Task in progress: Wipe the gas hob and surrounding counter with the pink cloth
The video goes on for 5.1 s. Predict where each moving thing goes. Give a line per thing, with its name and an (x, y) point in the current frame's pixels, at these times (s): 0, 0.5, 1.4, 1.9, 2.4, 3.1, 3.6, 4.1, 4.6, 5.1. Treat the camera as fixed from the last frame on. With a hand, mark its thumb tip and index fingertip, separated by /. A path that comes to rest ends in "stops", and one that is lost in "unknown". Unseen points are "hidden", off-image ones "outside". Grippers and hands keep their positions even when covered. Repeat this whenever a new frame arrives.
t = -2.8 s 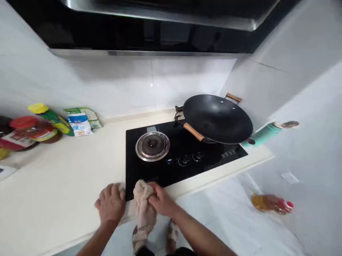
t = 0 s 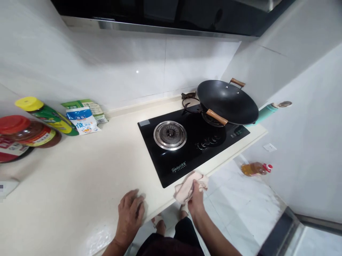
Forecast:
pink cloth: hidden hidden (157, 197) (145, 186) (144, 165) (135, 125) (171, 114) (193, 129) (192, 120) (171, 114)
left hand: (141, 203)/(144, 199) (141, 205)/(144, 200) (137, 207)/(140, 200) (144, 195)/(144, 183) (150, 170)/(148, 161) (142, 121)/(139, 121) (177, 109)/(174, 108) (200, 135)/(200, 125) (200, 121)/(197, 114) (177, 110)/(173, 107)

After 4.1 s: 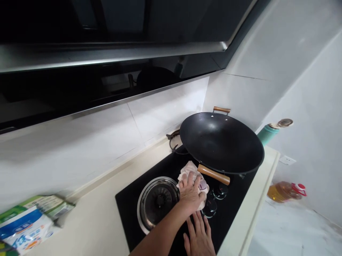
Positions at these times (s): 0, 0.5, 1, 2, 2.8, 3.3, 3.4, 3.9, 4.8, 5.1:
pink cloth: (192, 183) (188, 169) (161, 166) (105, 204) (131, 192) (180, 170) (187, 175) (192, 211) outside (184, 241)
left hand: (204, 193)/(199, 176) (198, 170)/(192, 159) (167, 160)/(162, 156) (110, 196)/(103, 193) (137, 182)/(130, 184) (187, 167)/(180, 162) (195, 175)/(188, 168) (203, 220)/(198, 206) outside outside
right hand: (184, 233)/(185, 216) (185, 234)/(185, 215) (186, 234)/(185, 215) (186, 234)/(186, 216) (187, 234)/(186, 216) (186, 232)/(184, 215) (187, 233)/(185, 220) (206, 240)/(202, 235) outside (183, 245)/(180, 229)

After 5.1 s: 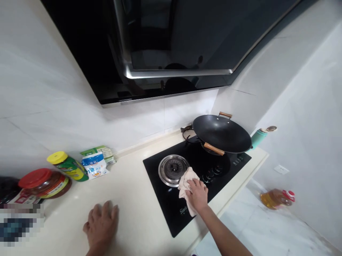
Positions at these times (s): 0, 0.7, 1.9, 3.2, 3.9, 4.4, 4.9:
pink cloth: (189, 188) (184, 157) (160, 166) (189, 173) (186, 161) (168, 157) (160, 179)
right hand: (189, 190)/(187, 183) (184, 159)/(180, 155) (152, 168)/(156, 169) (189, 174)/(191, 177) (184, 163)/(183, 155) (168, 162)/(165, 157) (154, 185)/(159, 185)

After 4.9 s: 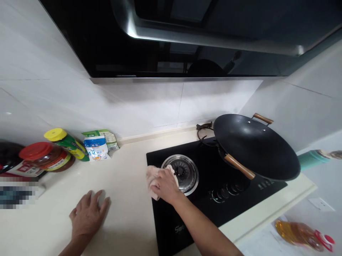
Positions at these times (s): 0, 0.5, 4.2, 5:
pink cloth: (159, 181) (196, 186) (197, 207) (190, 151)
right hand: (151, 187)/(156, 188) (194, 186)/(198, 193) (192, 209)/(192, 198) (185, 149)/(188, 144)

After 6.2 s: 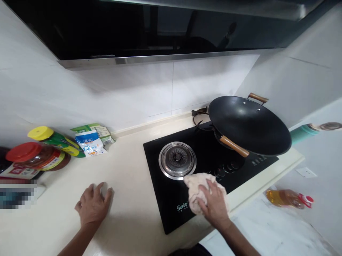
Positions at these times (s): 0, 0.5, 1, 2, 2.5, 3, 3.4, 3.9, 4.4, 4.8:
pink cloth: (206, 193) (173, 198) (200, 203) (153, 219) (142, 224) (134, 185) (128, 149) (140, 199) (127, 223) (123, 166)
right hand: (198, 200)/(198, 188) (164, 207)/(164, 192) (197, 213)/(196, 201) (143, 233)/(146, 211) (195, 195)/(201, 185) stops

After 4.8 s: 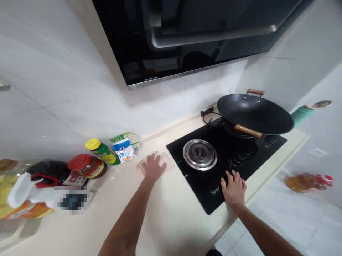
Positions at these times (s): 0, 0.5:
pink cloth: (155, 165) (119, 198)
left hand: (164, 164)/(160, 156) (128, 194)/(115, 189)

